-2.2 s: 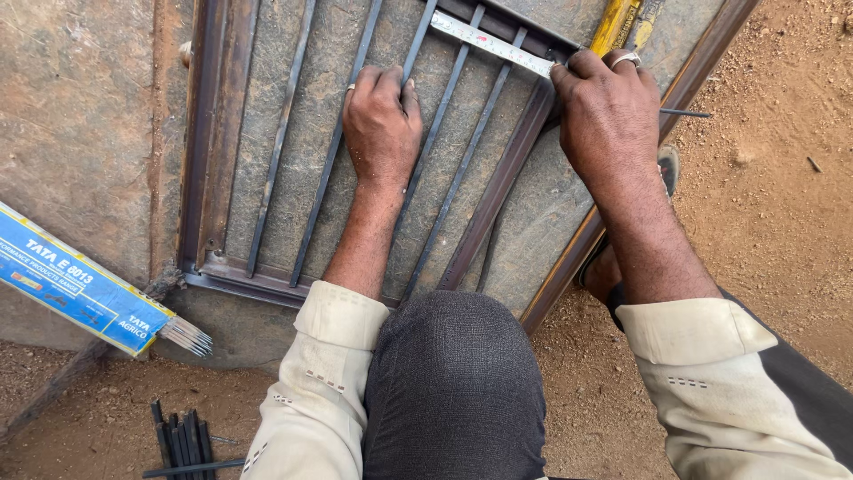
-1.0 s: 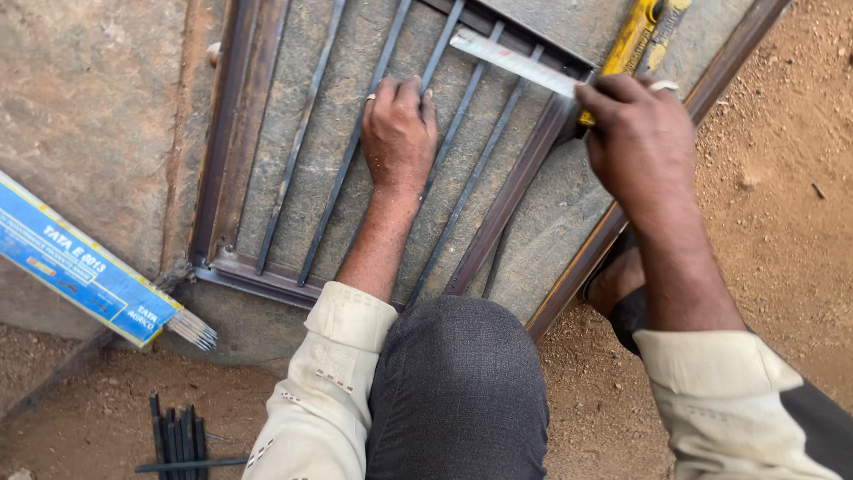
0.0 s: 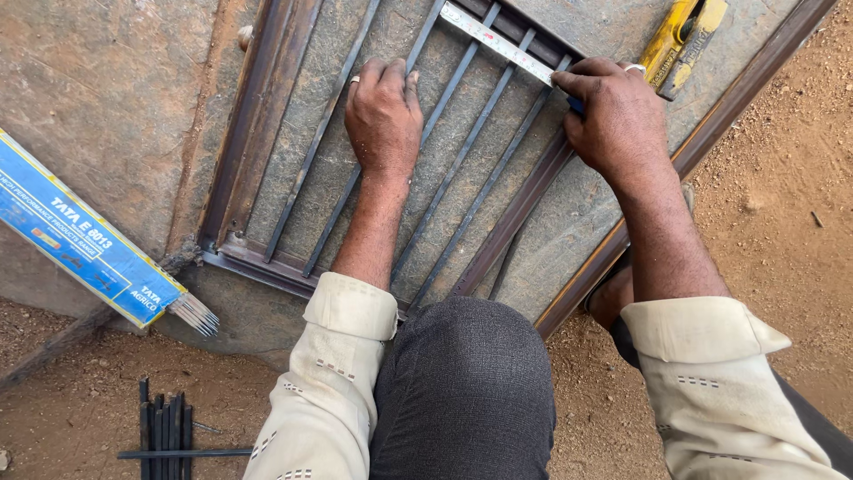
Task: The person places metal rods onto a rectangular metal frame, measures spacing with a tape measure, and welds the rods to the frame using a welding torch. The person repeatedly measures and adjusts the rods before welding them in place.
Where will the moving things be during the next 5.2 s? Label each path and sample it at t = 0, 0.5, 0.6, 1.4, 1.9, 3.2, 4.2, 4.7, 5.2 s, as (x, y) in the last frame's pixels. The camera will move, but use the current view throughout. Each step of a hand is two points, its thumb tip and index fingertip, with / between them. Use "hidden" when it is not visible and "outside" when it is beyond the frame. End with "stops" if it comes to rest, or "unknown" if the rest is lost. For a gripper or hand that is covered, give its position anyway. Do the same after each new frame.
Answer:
blue tape measure: (578, 100) (584, 103) (583, 102) (583, 102) (584, 98) (542, 58) (502, 12) outside outside
thin square metal rod: (321, 127) (321, 127) (321, 127) (321, 127) (321, 127) (327, 123) (328, 122) (350, 90) (356, 73)
left hand: (413, 75)/(401, 65) (424, 81)/(407, 66) (446, 108)/(425, 95) (443, 119)/(433, 112) (444, 118)/(434, 111) (354, 68)/(343, 56) (360, 65)/(345, 54) (371, 62)/(358, 54) (376, 54)/(366, 32)
right hand: (576, 116)/(559, 79) (583, 114)/(563, 79) (584, 114)/(563, 78) (586, 113)/(563, 78) (586, 111)/(563, 77) (546, 71)/(520, 35) (503, 32)/(479, 4) outside outside

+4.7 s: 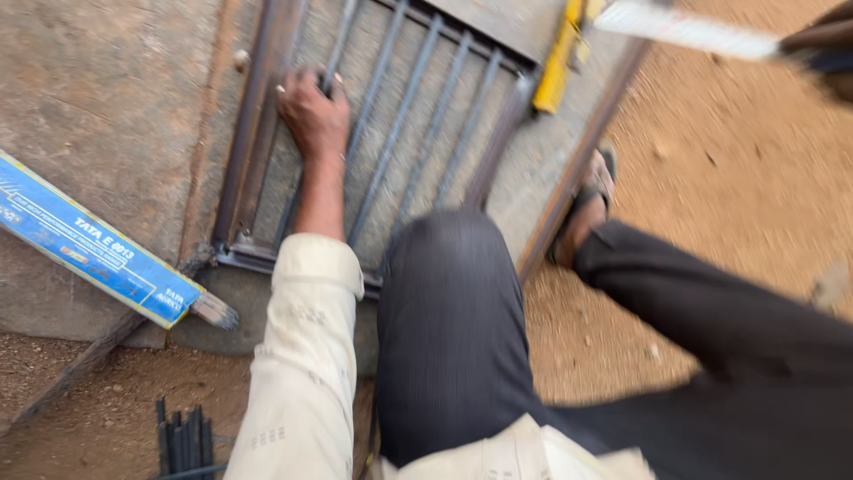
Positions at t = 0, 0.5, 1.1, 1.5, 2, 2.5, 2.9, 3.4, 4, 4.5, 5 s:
blue tape measure: (826, 60) outside (531, 115) (444, 73) (458, 18) (451, 23) (454, 26) (456, 25) (457, 22) (515, 113) (592, 104)
thin square metal rod: (320, 107) (321, 95) (307, 85) stops
thin square metal rod: (456, 160) (456, 160) (456, 160) (456, 160) (456, 160) (469, 144) (467, 146) (467, 146) (466, 147) (489, 143) (489, 143)
left hand: (335, 80)/(323, 75) (336, 75)/(326, 58) (552, 136)/(510, 52) (462, 83)/(459, 56) (457, 18)/(449, 10) (458, 30)/(441, 18) (454, 24)/(438, 17) (458, 22)/(439, 18) (465, 24)/(448, 10) (505, 76)/(494, 78) (470, 90)/(452, 79)
right hand: (759, 131)/(729, 104) (829, 285)/(818, 249) (583, 100)/(533, 69) (481, 159)/(475, 141) (491, 137)/(488, 126) (488, 120)/(482, 96) (487, 117)/(480, 96) (488, 117)/(481, 95) (488, 120)/(482, 93) (513, 121)/(543, 62) (595, 121)/(577, 88)

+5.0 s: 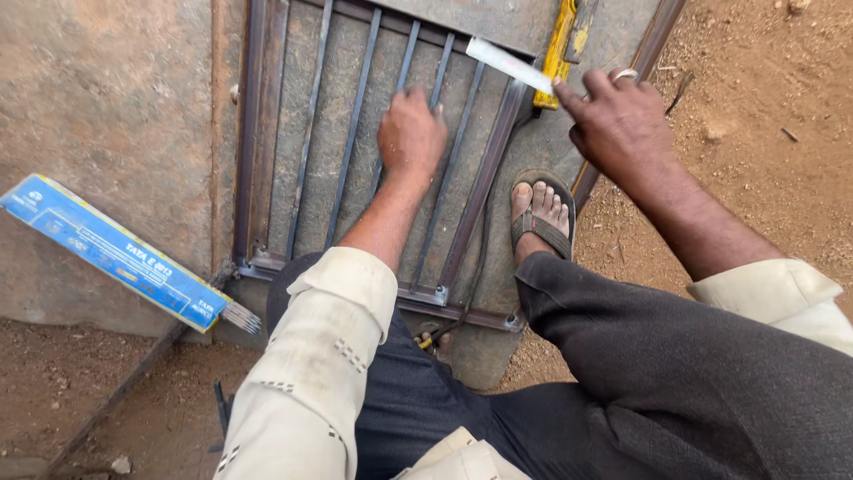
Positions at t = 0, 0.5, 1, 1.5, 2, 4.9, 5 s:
blue tape measure: (576, 99) (542, 82) (542, 74) (539, 72) (539, 72) hidden hidden
thin square metal rod: (385, 144) (385, 144) (385, 144) (385, 144) (385, 144) (379, 164) (379, 164)
left hand: (444, 106)/(427, 97) (420, 104)/(420, 109) (424, 107)/(422, 109) (422, 104)/(422, 109) (420, 104)/(422, 109) (392, 98)/(389, 94) (391, 98)/(388, 95)
right hand: (581, 117)/(557, 85) (547, 102)/(534, 69) (550, 96)/(538, 60) (550, 91)/(536, 55) (548, 89)/(543, 58) unknown

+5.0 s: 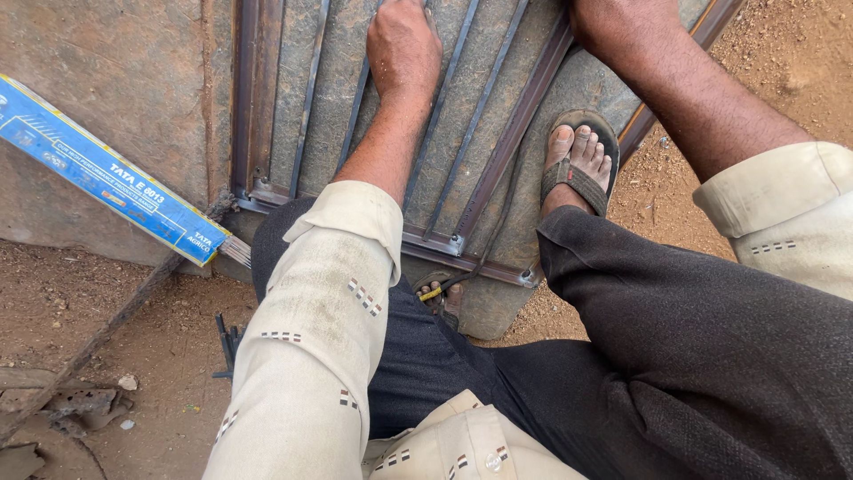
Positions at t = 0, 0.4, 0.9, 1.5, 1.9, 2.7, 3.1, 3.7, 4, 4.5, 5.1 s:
thin square metal rod: (363, 84) (363, 84) (363, 84) (354, 67) (358, 70) (360, 70) stops
left hand: (419, 13)/(416, 8) (417, 12)/(413, 7) (408, 10)/(411, 13) (381, 16)/(364, 5) (375, 16)/(371, 18) (377, 16)/(370, 17) (377, 15)/(370, 17) outside (332, 23)/(323, 18) (323, 20)/(320, 15) (329, 27)/(321, 19)

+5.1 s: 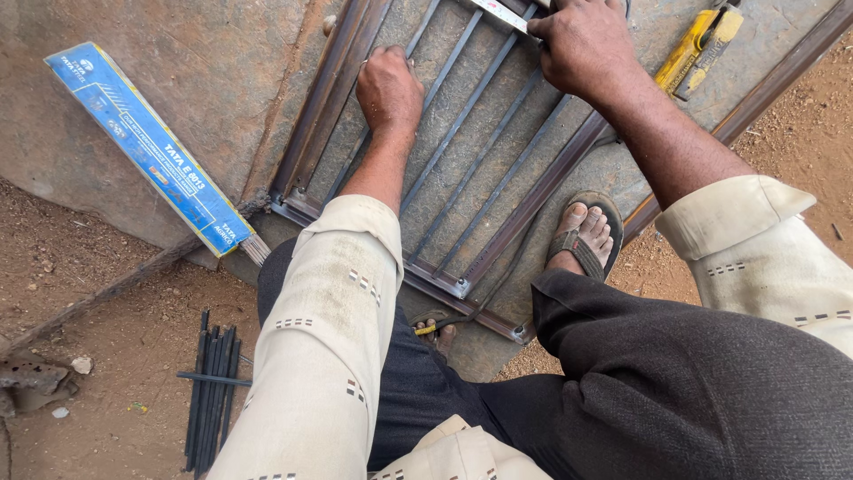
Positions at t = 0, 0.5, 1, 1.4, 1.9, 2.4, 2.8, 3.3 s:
blue tape measure: (546, 32) (545, 31) (598, 36) (565, 141) (531, 169) (515, 69) (542, 52) (542, 58)
left hand: (404, 71)/(400, 63) (402, 68)/(398, 62) (423, 59)/(408, 51) (590, 165)/(582, 99) (535, 204)/(550, 154) (527, 75)/(526, 61) (547, 52)/(540, 41) (551, 58)/(539, 50)
right hand: (552, 39)/(535, 30) (552, 40)/(533, 28) (592, 50)/(584, 16) (614, 140)/(572, 120) (599, 168)/(597, 169) (554, 191)/(553, 185) (567, 195)/(567, 188) (540, 167)/(540, 143)

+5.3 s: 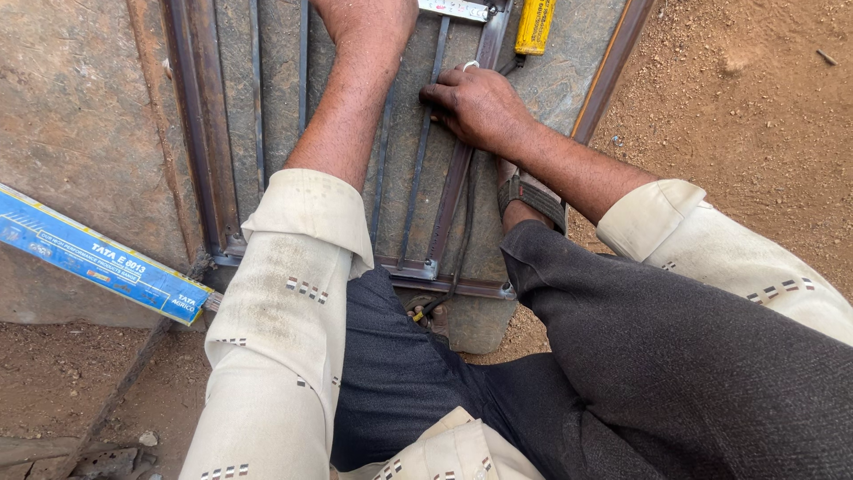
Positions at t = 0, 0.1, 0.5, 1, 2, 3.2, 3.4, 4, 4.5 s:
blue tape measure: hidden hidden outside (168, 81) (158, 94) stops
yellow welding electrode holder: (536, 23) (536, 23) (536, 23) (536, 23) outside (707, 269) (700, 262) (678, 271) (717, 251)
thin square metal rod: (424, 133) (425, 135) (426, 138) (418, 143) (407, 140) (394, 179) (394, 183) (394, 180) (399, 177)
right hand: (437, 120)/(426, 92) (437, 120)/(425, 92) (439, 121)/(428, 94) (433, 124)/(423, 97) outside (650, 279)/(691, 229) (647, 274)/(690, 220) (646, 272)/(689, 228) (665, 268)/(703, 233)

